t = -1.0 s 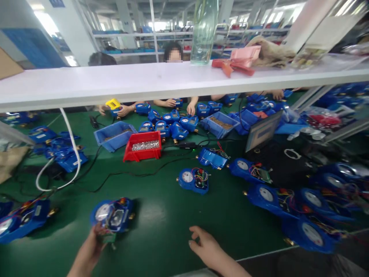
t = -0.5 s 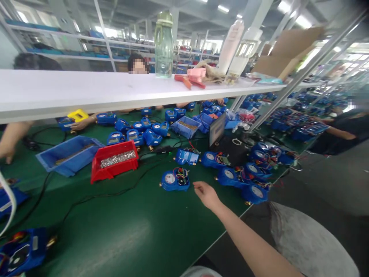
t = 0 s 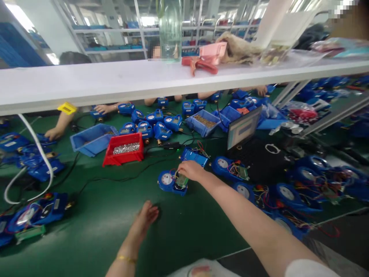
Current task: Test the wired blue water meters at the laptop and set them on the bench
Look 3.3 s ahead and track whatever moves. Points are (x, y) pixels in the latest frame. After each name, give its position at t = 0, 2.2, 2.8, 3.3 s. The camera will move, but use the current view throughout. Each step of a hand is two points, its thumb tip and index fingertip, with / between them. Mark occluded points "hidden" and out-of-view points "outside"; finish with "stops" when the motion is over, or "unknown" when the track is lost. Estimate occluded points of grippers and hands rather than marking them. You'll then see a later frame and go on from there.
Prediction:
blue water meter with wires: (173, 182) (173, 188) (162, 163) (172, 155)
left hand: (147, 200)/(152, 203) (163, 183)/(171, 184) (159, 159)/(156, 163) (199, 151)/(198, 158)

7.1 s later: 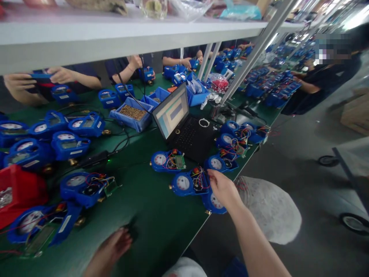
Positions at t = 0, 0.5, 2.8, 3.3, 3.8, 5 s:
right hand: (213, 179)/(207, 172) (202, 179)/(194, 171) outside/(135, 275) (216, 212)/(217, 217) (245, 182)/(239, 182) unknown

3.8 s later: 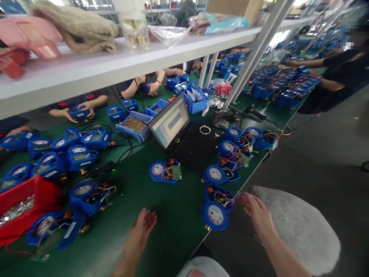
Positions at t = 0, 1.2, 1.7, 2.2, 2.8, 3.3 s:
blue water meter with wires: (165, 171) outside hidden hidden hidden hidden
blue water meter with wires: (216, 209) hidden outside outside outside outside
left hand: (155, 192)/(158, 192) outside unknown

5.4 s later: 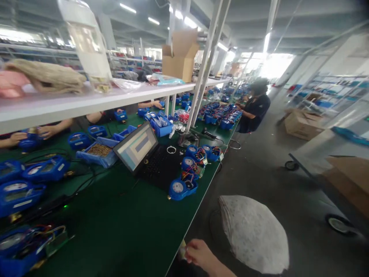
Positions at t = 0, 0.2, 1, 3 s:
blue water meter with wires: (183, 189) (183, 189) (151, 247) hidden
right hand: (186, 248)/(188, 251) (201, 224)/(201, 227) (182, 226)/(174, 212) (213, 193)/(212, 192)

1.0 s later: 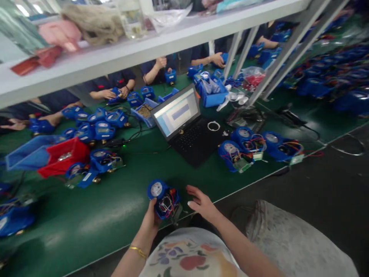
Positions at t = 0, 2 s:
left hand: (158, 198)/(163, 198) (154, 179)/(154, 176)
right hand: (190, 203)/(188, 187) (245, 193)/(243, 190)

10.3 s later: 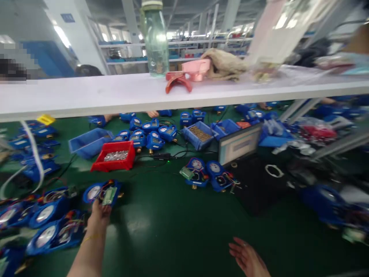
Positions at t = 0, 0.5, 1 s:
right hand: (240, 238)/(234, 238) (291, 274)/(274, 273) outside

